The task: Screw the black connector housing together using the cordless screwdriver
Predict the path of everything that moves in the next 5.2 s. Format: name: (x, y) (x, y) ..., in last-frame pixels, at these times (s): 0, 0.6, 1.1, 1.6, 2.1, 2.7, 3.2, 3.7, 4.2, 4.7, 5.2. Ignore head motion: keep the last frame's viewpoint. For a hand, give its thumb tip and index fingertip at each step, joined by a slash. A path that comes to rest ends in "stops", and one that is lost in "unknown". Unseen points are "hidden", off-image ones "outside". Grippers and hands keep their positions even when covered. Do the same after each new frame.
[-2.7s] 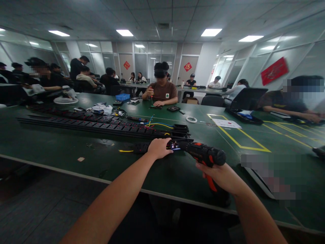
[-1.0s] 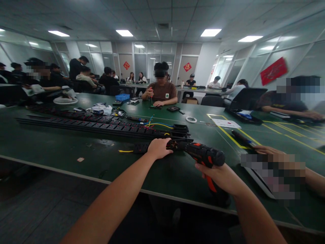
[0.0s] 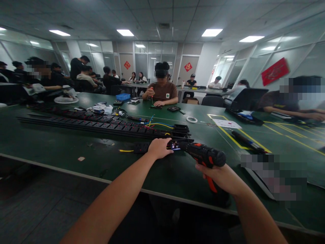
right hand: (195, 166)/(196, 167) (195, 165)/(194, 160) (196, 165)/(194, 161) (195, 166)/(196, 166) (195, 166)/(196, 166) (195, 166)/(195, 164) (196, 166)/(196, 164) (195, 167)/(196, 166) (194, 167)/(195, 167) (195, 166)/(194, 163) (195, 165)/(194, 164)

